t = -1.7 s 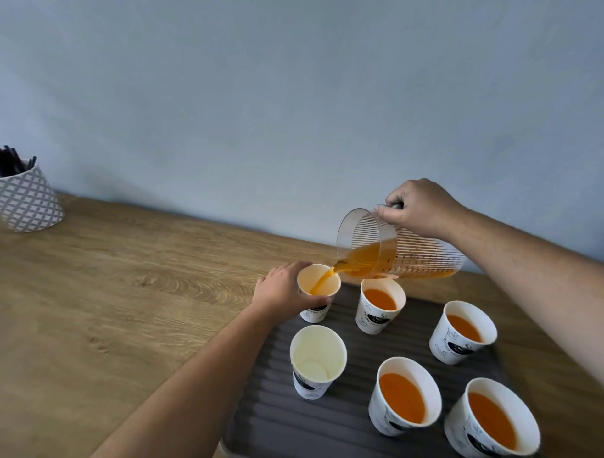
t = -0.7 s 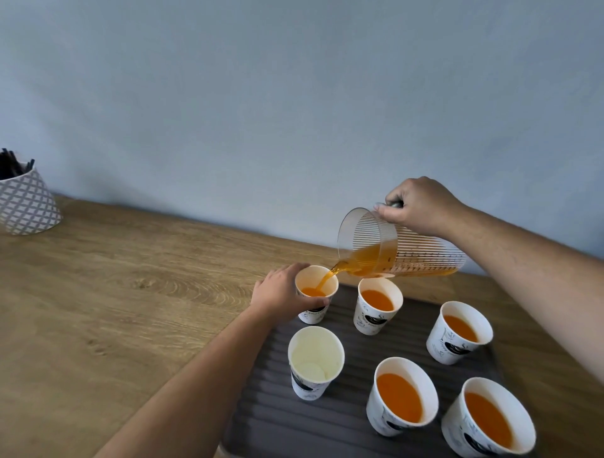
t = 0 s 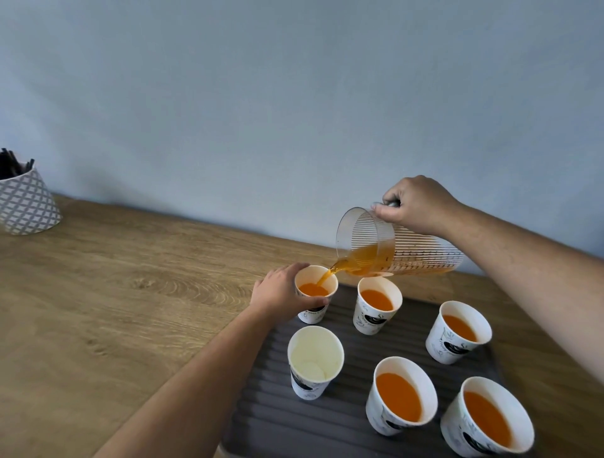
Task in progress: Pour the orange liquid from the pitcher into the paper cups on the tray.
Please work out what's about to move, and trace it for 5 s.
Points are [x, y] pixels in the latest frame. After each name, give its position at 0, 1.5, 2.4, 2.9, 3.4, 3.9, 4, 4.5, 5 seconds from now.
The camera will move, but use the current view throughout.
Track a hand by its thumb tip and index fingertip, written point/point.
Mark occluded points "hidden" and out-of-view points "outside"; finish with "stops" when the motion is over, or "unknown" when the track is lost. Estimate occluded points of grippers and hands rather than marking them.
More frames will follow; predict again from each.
clear plastic measuring pitcher: [397, 246] [409, 265] [405, 324] [409, 324] stops
left hand: [328, 296]/[310, 262] [321, 325]/[301, 286] [324, 387]/[307, 323] [320, 385]/[304, 323] [322, 384]/[305, 321] [326, 388]/[306, 323] stops
right hand: [370, 206]/[404, 216] [387, 202]/[431, 230] [360, 266]/[406, 289] [365, 264]/[410, 286] [367, 262]/[412, 283] [367, 263]/[412, 283] [365, 262]/[411, 283] [365, 262]/[412, 282] [371, 262]/[420, 281]

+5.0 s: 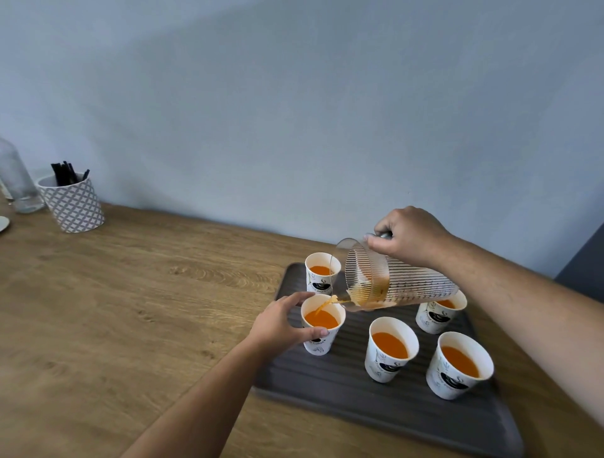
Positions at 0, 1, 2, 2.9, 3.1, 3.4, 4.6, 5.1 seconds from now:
clear plastic measuring pitcher: [394, 277] [472, 281] [481, 314] [494, 273] [461, 238] [407, 228] [368, 236] [378, 235]
left hand: [332, 333]/[317, 293] [384, 344]/[365, 284] [396, 360]/[384, 309] [391, 340]/[375, 288] [360, 297]/[342, 254] [333, 277]/[308, 242] [335, 275]/[315, 249] [335, 276]/[315, 249]
right hand: [365, 236]/[399, 245] [450, 226]/[496, 241] [446, 261]/[494, 280] [492, 211]/[535, 233] [463, 179]/[502, 196] [394, 183]/[424, 196] [350, 204]/[373, 212] [363, 201]/[384, 210]

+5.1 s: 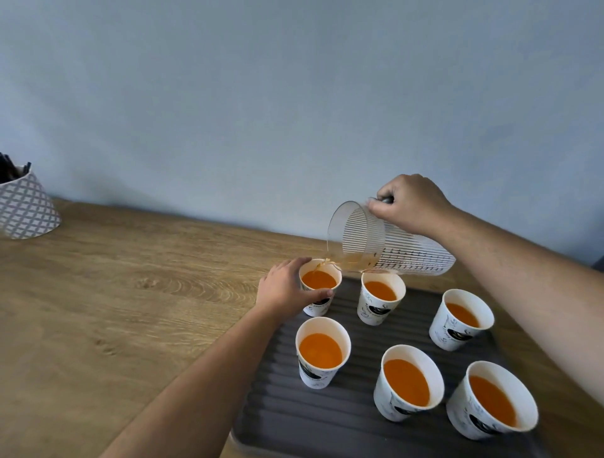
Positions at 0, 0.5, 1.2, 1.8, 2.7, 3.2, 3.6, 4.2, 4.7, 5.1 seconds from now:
clear plastic measuring pitcher: [389, 243] [444, 238] [448, 260] [445, 258] [443, 259] [478, 247] outside [595, 341] [600, 345] [597, 346]
left hand: [335, 290]/[310, 255] [366, 289]/[343, 244] [391, 299]/[371, 263] [390, 298]/[370, 263] [390, 298]/[371, 263] [386, 297]/[370, 261] [400, 297]/[380, 260] [403, 296]/[382, 260] [405, 296]/[378, 255] [407, 299]/[379, 250]
right hand: [369, 199]/[397, 212] [430, 186]/[465, 203] [420, 225]/[453, 238] [418, 223]/[446, 236] [418, 226]/[437, 240] [500, 196]/[539, 230] outside outside outside outside

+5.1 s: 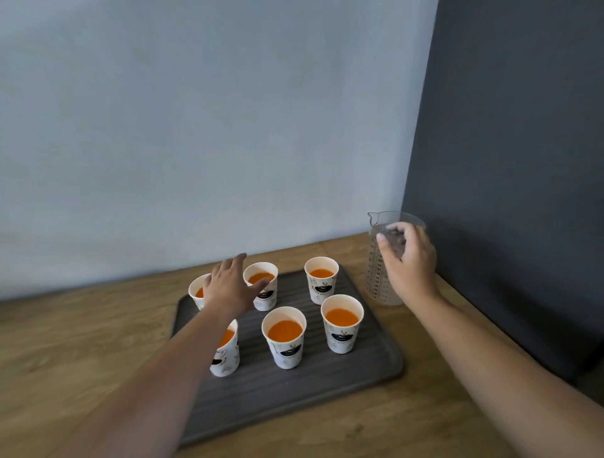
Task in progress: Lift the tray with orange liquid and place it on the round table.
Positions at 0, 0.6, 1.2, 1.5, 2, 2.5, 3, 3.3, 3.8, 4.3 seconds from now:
dark ribbed serving tray with paper cups: [279, 337] [279, 337] [280, 342] [281, 348] [270, 367] [268, 397] outside outside outside hidden
left hand: [268, 275]/[242, 248] [168, 355]/[145, 343] [176, 356]/[163, 346] [169, 361]/[160, 352] [156, 375]/[151, 350] [140, 401]/[136, 372] outside/[148, 456] outside outside outside
right hand: [380, 235]/[387, 231] [375, 305]/[371, 297] [356, 320]/[363, 306] [366, 324]/[366, 324] [368, 342]/[370, 317] [384, 369]/[387, 339] outside/[489, 410] outside outside unknown

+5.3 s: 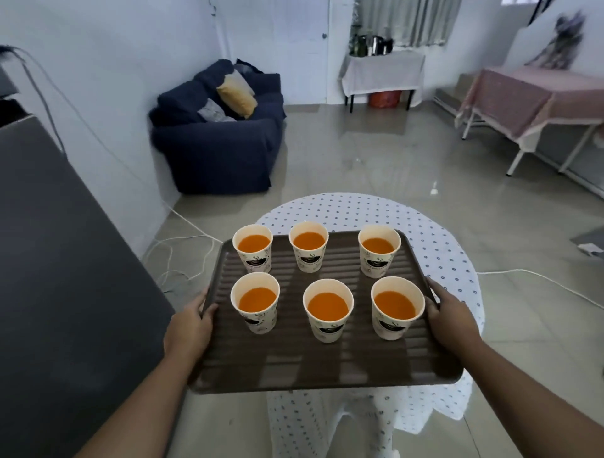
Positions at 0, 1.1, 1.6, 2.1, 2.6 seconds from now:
dark ribbed serving tray with paper cups: [321, 309] [347, 239] stops
left hand: [215, 300]/[209, 277] [286, 231]/[279, 220] [287, 234]/[281, 224] [314, 282]/[308, 276] [330, 303]/[322, 286]
right hand: [424, 295]/[424, 277] [416, 246]/[421, 238] [415, 250]/[421, 242] [394, 284]/[402, 280] [354, 309]/[366, 290]

